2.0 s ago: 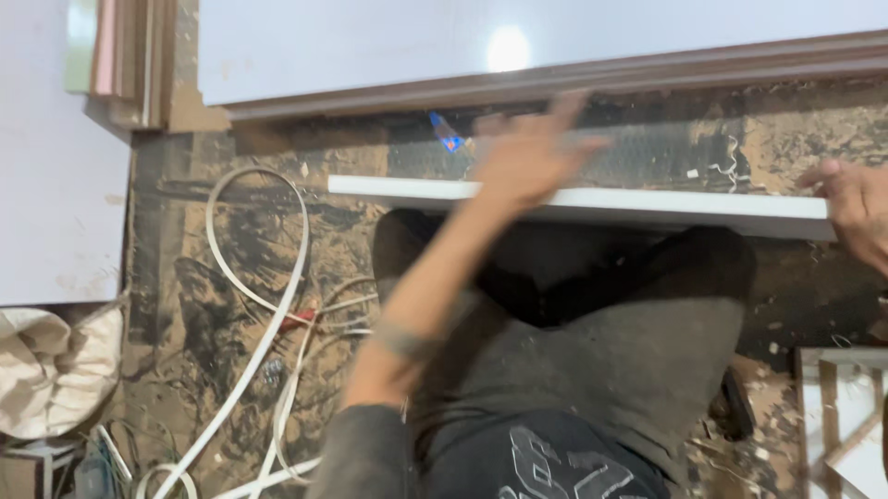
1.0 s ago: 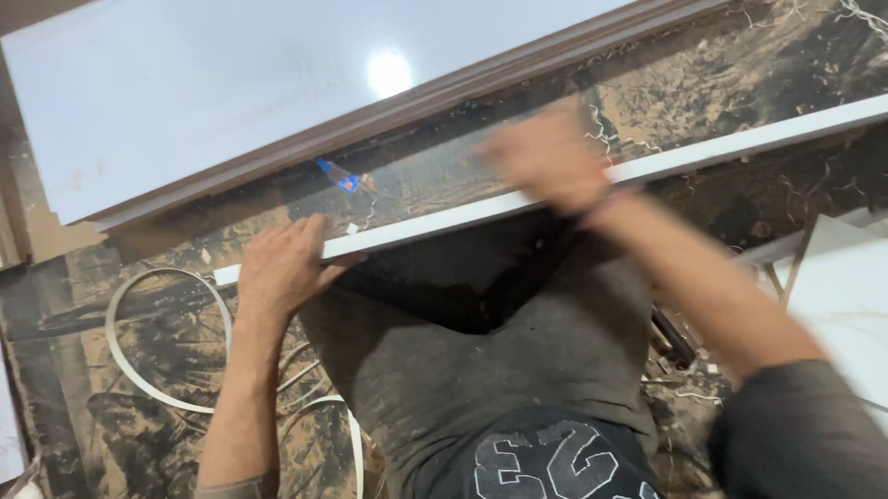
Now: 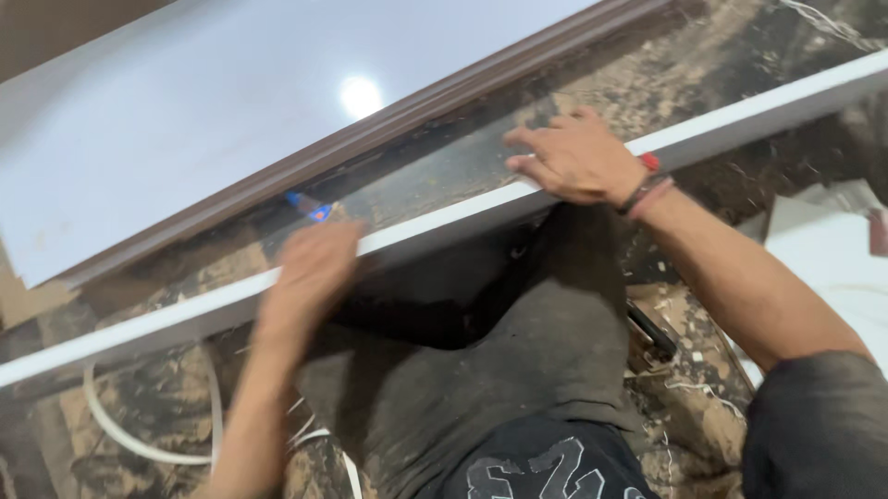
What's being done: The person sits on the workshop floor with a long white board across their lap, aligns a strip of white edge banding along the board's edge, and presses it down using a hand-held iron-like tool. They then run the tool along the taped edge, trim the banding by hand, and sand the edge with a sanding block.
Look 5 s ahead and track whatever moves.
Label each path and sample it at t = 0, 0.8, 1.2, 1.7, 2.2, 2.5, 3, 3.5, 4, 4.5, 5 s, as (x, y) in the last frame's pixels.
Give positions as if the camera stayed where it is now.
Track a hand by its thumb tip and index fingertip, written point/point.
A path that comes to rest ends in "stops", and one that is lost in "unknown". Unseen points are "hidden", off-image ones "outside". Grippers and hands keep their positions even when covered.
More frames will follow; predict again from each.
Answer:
long white board: (458, 225) (445, 225) (470, 201) (448, 194) (460, 206) (485, 205) (472, 212) (477, 211) (485, 218) (521, 208) (516, 195)
flat dark metal scraper blade: hidden hidden hidden (559, 277) (575, 224) (630, 234) (578, 271) (465, 162) (477, 157) (613, 125) (715, 55)
white cloth scrap: hidden hidden hidden (543, 248) (598, 218) (652, 188) (687, 223) (694, 208) (699, 197) stops
left hand: (362, 261)/(352, 248) (356, 271)/(343, 216) (334, 253)/(321, 226) (317, 257)/(305, 228) (366, 251)/(344, 195) (470, 247)/(457, 186) (576, 282)/(580, 235) (491, 143)/(543, 155) (530, 168)/(542, 175) (643, 119)/(648, 127) (823, 58)/(846, 40)
right hand: (537, 157)/(533, 140) (380, 188)/(387, 152) unknown

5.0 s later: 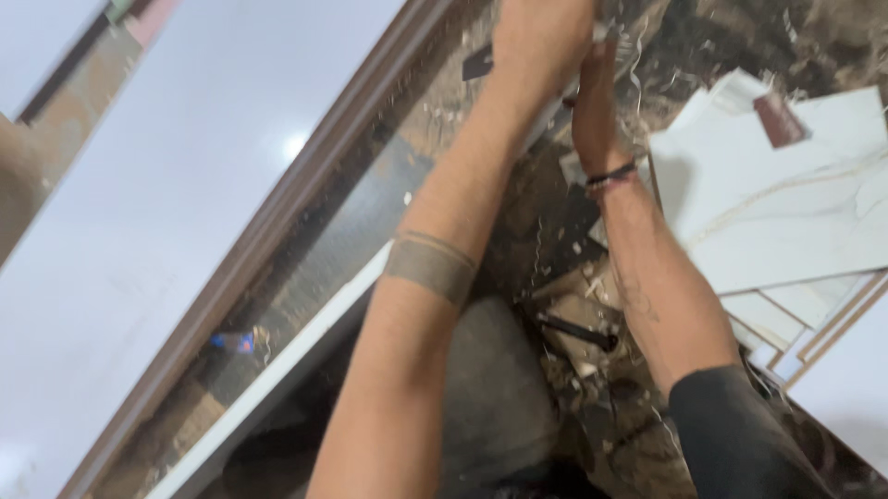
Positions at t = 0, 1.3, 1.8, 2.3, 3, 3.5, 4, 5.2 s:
long white board: (368, 284) (349, 298) (364, 291) (238, 428) (294, 379) (311, 372) (276, 397) (267, 400)
flat dark metal scraper blade: (493, 58) (493, 40) (409, 134) (257, 373) (449, 204) (386, 262) (322, 309) (347, 275)
left hand: (588, 18)/outside (583, 28)/(586, 9) (414, 139)/(415, 110) (269, 367)/(262, 358) (251, 439)/(222, 422) (257, 436)/(231, 423) (221, 465)/(177, 484) (324, 344)/(275, 346)
right hand: (602, 54)/(609, 23) (604, 45)/(613, 28) (605, 30)/(582, 32) (562, 112)/(596, 46) (453, 196)/(420, 204) (399, 266)/(358, 274) (318, 296)/(303, 314) (337, 261)/(337, 273)

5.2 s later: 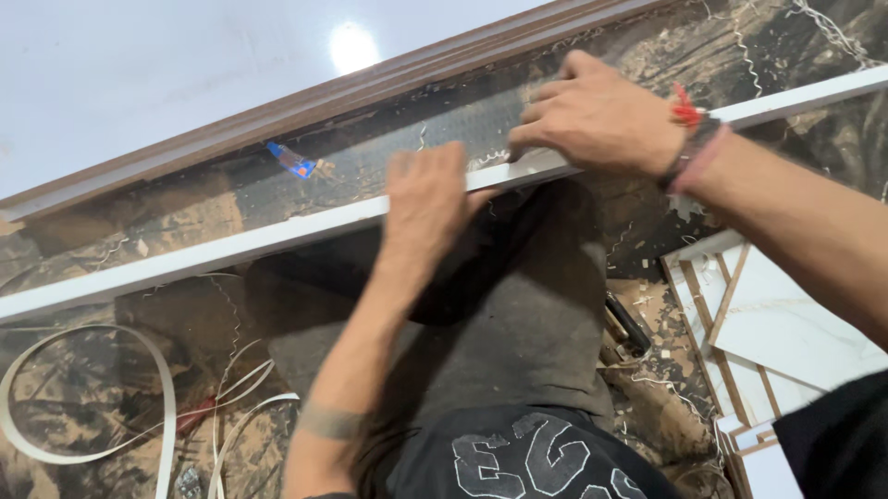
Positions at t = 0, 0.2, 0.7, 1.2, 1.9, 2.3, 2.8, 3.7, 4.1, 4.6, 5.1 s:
long white board: (368, 218) (365, 200) (387, 203) (335, 219) (496, 163) (443, 196) (393, 207) (452, 169) (476, 154) (488, 158) (471, 184)
flat dark metal scraper blade: (541, 146) (620, 110) (657, 91) (518, 89) (450, 147) (142, 189) (23, 210) (491, 293) (671, 344) (650, 388) (650, 388)
folded brown sandpaper with blue backing: (861, 252) (861, 252) (861, 252) (861, 252) (861, 252) (861, 252) (861, 252) (861, 252) (861, 252) (861, 252) (785, 238)
left hand: (486, 193)/(448, 165) (361, 209)/(315, 194) (462, 185)/(415, 177) (432, 197)/(383, 158) (64, 292)/outside (95, 296)/(1, 293) (123, 275)/(17, 289) unknown
right hand: (551, 125)/(526, 140) (636, 91)/(595, 111) (667, 81)/(628, 95) (500, 124)/(475, 142) (456, 129)/(436, 144) (126, 233)/(118, 248) outside (532, 292)/(523, 275) (675, 299)/(681, 289) (819, 264)/(844, 255) (773, 250)/(785, 242)

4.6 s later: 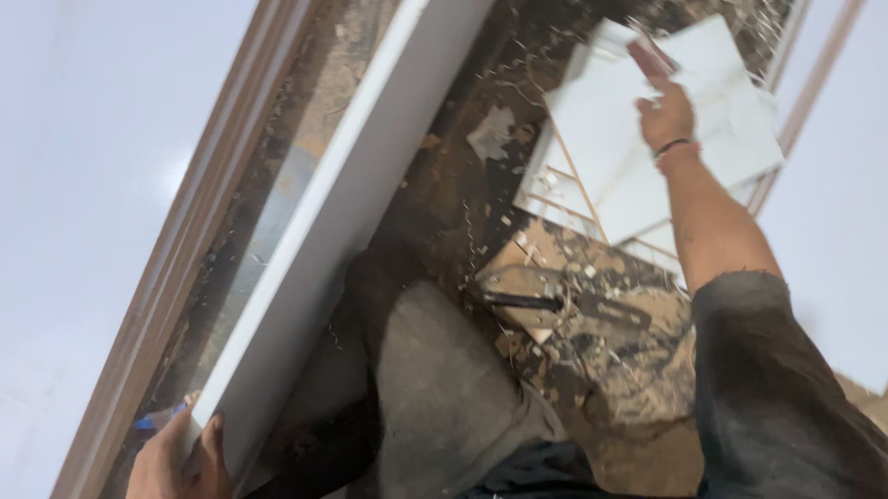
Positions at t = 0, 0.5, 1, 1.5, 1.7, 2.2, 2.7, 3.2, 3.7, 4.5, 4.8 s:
long white board: (312, 256) (313, 299) (300, 318) (300, 318) (300, 318) (300, 318) (337, 261) (342, 273) (326, 281) (336, 284) (364, 258)
folded brown sandpaper with blue backing: (649, 58) (588, 96) (282, 415) (256, 488) (273, 477) outside outside outside outside (237, 457) outside
left hand: (216, 416)/(189, 411) (233, 424)/(201, 408) (242, 453)/(205, 424) (242, 497)/(222, 460) outside/(231, 470) outside/(231, 466) outside outside outside outside outside
right hand: (631, 96)/(643, 71) (588, 118)/(592, 99) (322, 389)/(304, 368) (311, 473)/(260, 453) (309, 415)/(284, 415) (316, 496)/(233, 497) (344, 272)/(295, 255) outside outside (261, 461)/(206, 450) outside

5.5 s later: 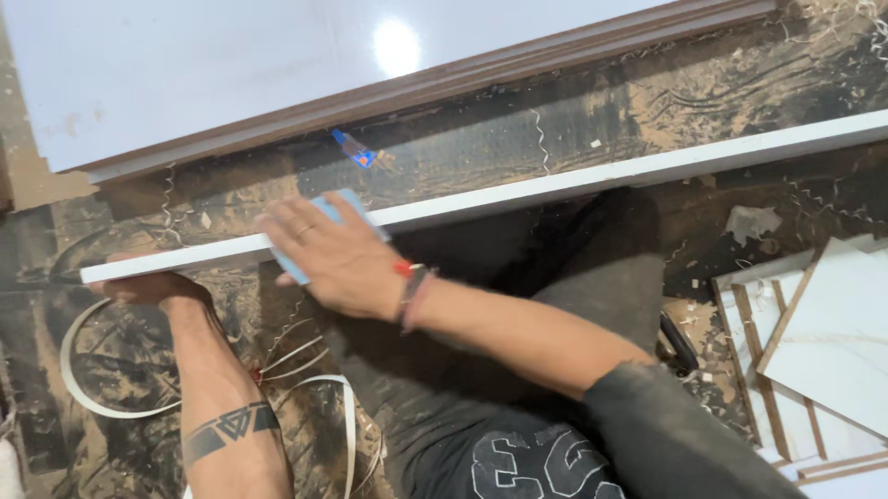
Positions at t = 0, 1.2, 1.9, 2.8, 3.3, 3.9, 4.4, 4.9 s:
long white board: (548, 191) (563, 160) (548, 166) (549, 163) (495, 181) (485, 187) (484, 192) (473, 206)
folded brown sandpaper with blue backing: (326, 233) (236, 204) (298, 173) (625, 131) (612, 132) (728, 137) (659, 146) hidden
left hand: (72, 254)/(75, 251) (151, 231)/(182, 204) (182, 224)/(226, 197) (75, 232)/(74, 222) (391, 145)/(384, 162) (377, 153)/(380, 168) (378, 168)/(378, 179) (405, 218)/(372, 206)
right hand: (313, 276)/(301, 218) (298, 315)/(198, 255) (346, 219)/(263, 230) (584, 148)/(591, 94) (580, 142)/(591, 100) (688, 136)/(710, 83) (630, 148)/(648, 109) (540, 200)/(528, 179)

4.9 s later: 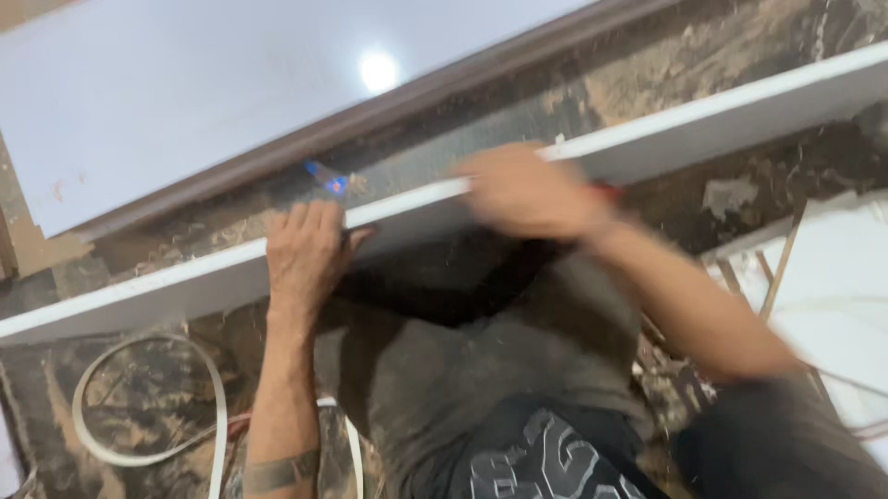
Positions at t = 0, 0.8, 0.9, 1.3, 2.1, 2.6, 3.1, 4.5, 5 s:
long white board: (437, 211) (444, 206) (442, 205) (448, 203) (434, 198) (446, 207) (390, 227) (446, 194) (458, 204)
folded brown sandpaper with blue backing: hidden hidden hidden hidden (507, 143) hidden hidden (647, 257) hidden
left hand: (368, 231)/(332, 223) (242, 256)/(199, 249) (284, 245)/(248, 231) (329, 234)/(286, 232) (357, 219)/(316, 218) (319, 240)/(277, 233) (233, 273)/(187, 267) (379, 209)/(340, 204) (377, 225)/(339, 220)
right hand: (496, 195)/(483, 177) (680, 133)/(675, 124) (564, 170)/(570, 154) (719, 119)/(713, 104) (489, 174)/(504, 120) (656, 123)/(656, 108) (676, 140)/(665, 120) (664, 163)/(692, 132) (608, 212)/(615, 182)

